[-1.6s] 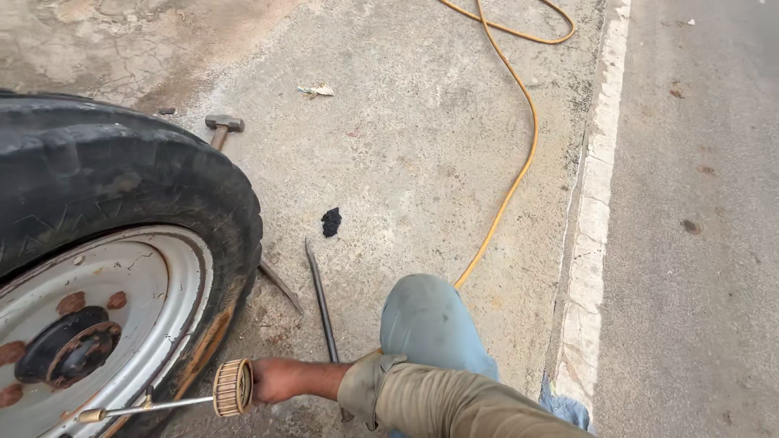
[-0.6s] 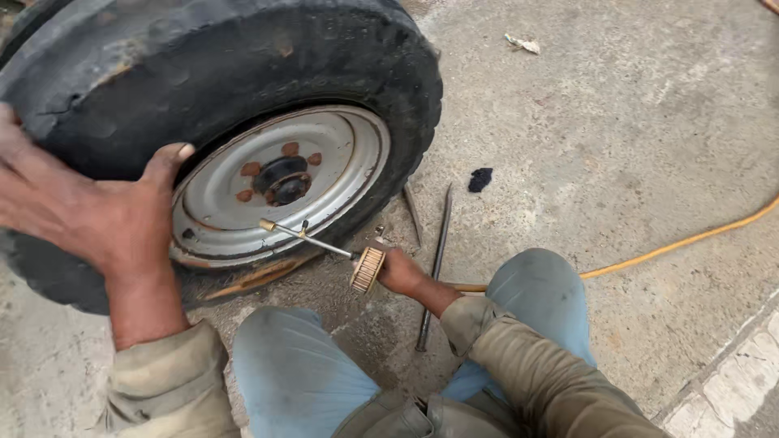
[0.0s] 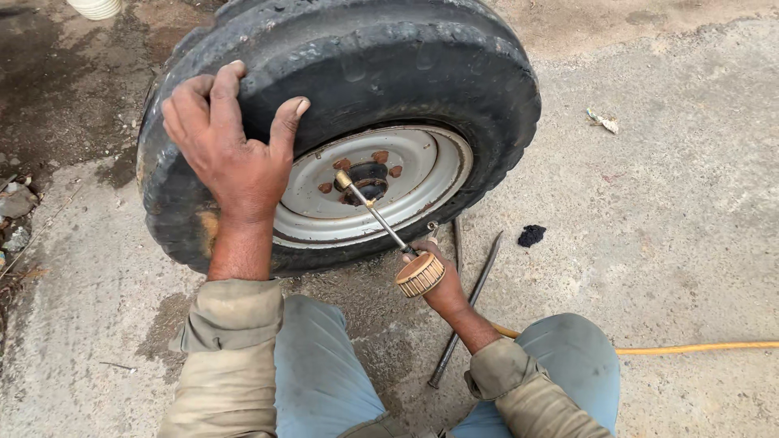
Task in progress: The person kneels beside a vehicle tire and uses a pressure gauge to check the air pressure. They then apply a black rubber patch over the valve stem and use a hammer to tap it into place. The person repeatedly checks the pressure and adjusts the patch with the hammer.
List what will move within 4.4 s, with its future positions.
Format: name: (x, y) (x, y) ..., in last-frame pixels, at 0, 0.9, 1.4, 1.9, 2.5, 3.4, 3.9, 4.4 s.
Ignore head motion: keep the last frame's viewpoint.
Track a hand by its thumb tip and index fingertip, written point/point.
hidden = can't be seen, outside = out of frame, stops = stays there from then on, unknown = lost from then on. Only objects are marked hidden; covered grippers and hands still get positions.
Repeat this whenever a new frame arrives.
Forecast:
round dial pressure gauge: (419, 275) (430, 258) (431, 265) (403, 268) (394, 266) (389, 255) (412, 276) (422, 280)
metal air chuck on yellow hose: (380, 220) (393, 205) (392, 205) (371, 206) (364, 202) (362, 197) (381, 221) (385, 223)
left hand: (306, 113)/(244, 80) (343, 162)/(345, 157) (328, 129)/(338, 129) (340, 133)/(336, 127) (340, 133)/(334, 128) (337, 138)/(326, 131) (343, 135)/(349, 135) (332, 137)/(339, 142)
right hand: (403, 262)/(411, 249) (410, 249)/(418, 241) (407, 251)/(416, 243) (381, 252)/(392, 244) (371, 248)/(382, 243) (367, 242)/(374, 242) (389, 262)/(391, 266) (397, 265)/(399, 271)

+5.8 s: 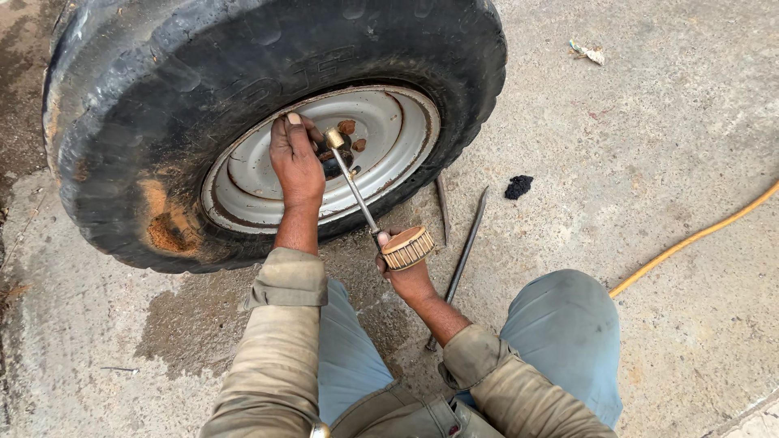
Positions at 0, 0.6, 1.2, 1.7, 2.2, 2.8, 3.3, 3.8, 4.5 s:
round dial pressure gauge: (407, 247) (393, 248) (389, 239) (383, 243) (382, 239) (380, 237) (361, 230) (368, 230) (376, 232)
metal air chuck on yellow hose: (357, 195) (339, 198) (334, 187) (340, 188) (342, 186) (342, 183) (321, 178) (331, 176) (345, 176)
left hand: (294, 119)/(313, 130) (287, 123)/(285, 118) (294, 119)/(280, 116) (301, 125)/(291, 119) (301, 126)/(291, 119) (297, 126)/(289, 120) (278, 109)/(272, 106) (283, 109)/(279, 106) (298, 118)/(294, 113)
right hand: (379, 239)/(382, 239) (364, 242)/(368, 239) (359, 234)/(363, 230) (359, 231)/(366, 229) (358, 227)/(366, 222) (360, 226)/(368, 219) (342, 222)/(351, 220) (346, 220)/(355, 220) (362, 220)/(375, 211)

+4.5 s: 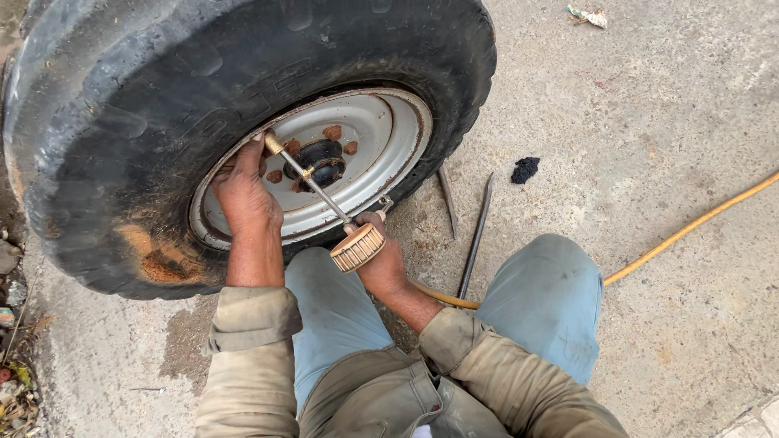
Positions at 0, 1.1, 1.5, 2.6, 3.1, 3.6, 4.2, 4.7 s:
round dial pressure gauge: (358, 247) (376, 251) (407, 275) (441, 262) stops
metal air chuck on yellow hose: (319, 190) (319, 200) (379, 256) (398, 285) stops
black ragged patch: (525, 169) (525, 169) (525, 169) (525, 169) (488, 157) (448, 166) (352, 228) (323, 235)
left hand: (257, 136)/(252, 132) (244, 141)/(240, 136) (234, 139)/(232, 134) unknown
right hand: (346, 232)/(359, 221) (357, 239)/(366, 232) (425, 274)/(428, 263) (503, 198)/(503, 190) (505, 142)/(507, 138) (443, 153)/(440, 146) (362, 201)/(356, 194) (341, 127)/(349, 94)

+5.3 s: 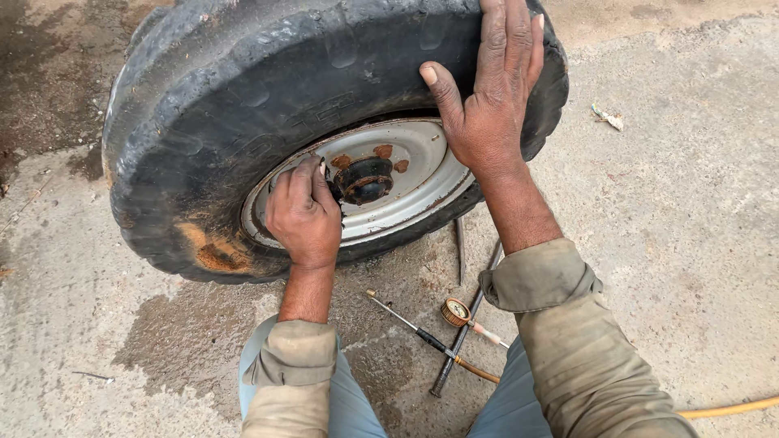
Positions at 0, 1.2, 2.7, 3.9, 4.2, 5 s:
metal air chuck on yellow hose: (408, 324) (408, 324) (408, 324) (358, 226) (345, 227) (337, 235)
black ragged patch: (333, 195) (336, 207) (333, 210) (354, 199) (358, 201) (362, 202)
left hand: (319, 170)/(315, 160) (310, 161)/(315, 159) (311, 147)/(315, 150) (315, 153)/(316, 152) (318, 154)/(316, 148) (323, 155)/(322, 148)
right hand: (424, 73)/(488, 3) (434, 75)/(497, 17) (449, 111)/(500, 67) (394, 262)/(383, 282) (380, 264)/(369, 285) (368, 275)/(355, 297)

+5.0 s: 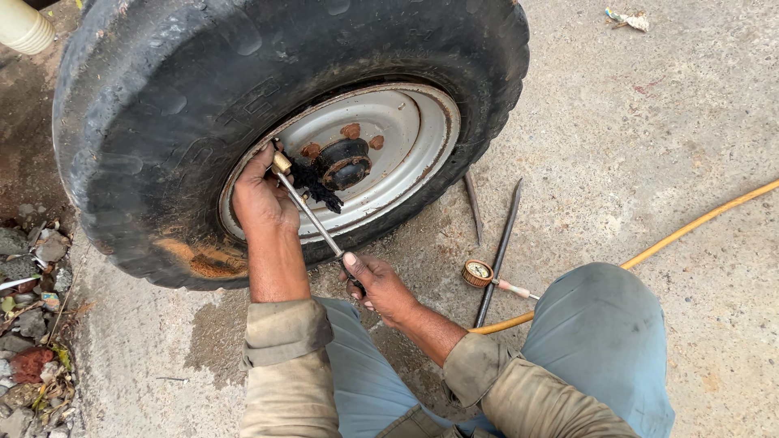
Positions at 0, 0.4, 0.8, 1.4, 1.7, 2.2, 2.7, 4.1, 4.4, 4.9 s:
left hand: (265, 149)/(264, 142) (264, 149)/(263, 142) (266, 150)/(268, 146) (265, 151)/(262, 148) (267, 153)/(262, 149) (263, 155)/(259, 150) (261, 157)/(258, 153) (267, 152)/(267, 154) (301, 173)/(233, 162) (294, 172)/(191, 124)

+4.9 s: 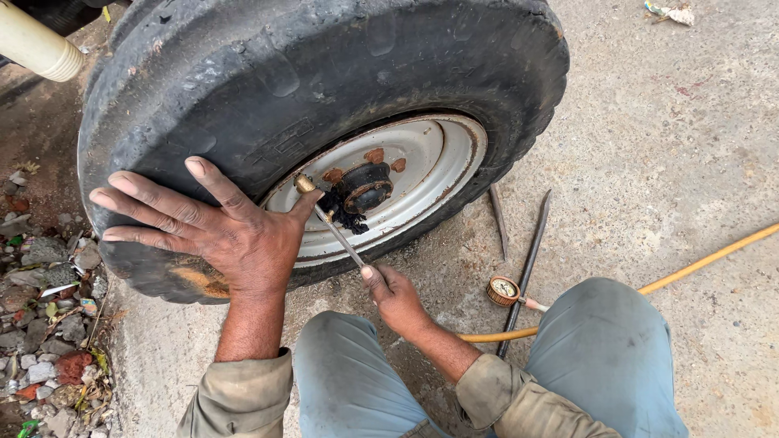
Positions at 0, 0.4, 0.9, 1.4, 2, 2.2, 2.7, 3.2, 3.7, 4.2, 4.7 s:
left hand: (307, 201)/(193, 177) (308, 203)/(191, 175) (302, 204)/(192, 176) (300, 206)/(201, 174) (309, 202)/(190, 174) (307, 199)/(185, 172) (303, 186)/(183, 162) (301, 185)/(182, 164) (300, 185)/(184, 165) (296, 191)/(185, 171) unknown

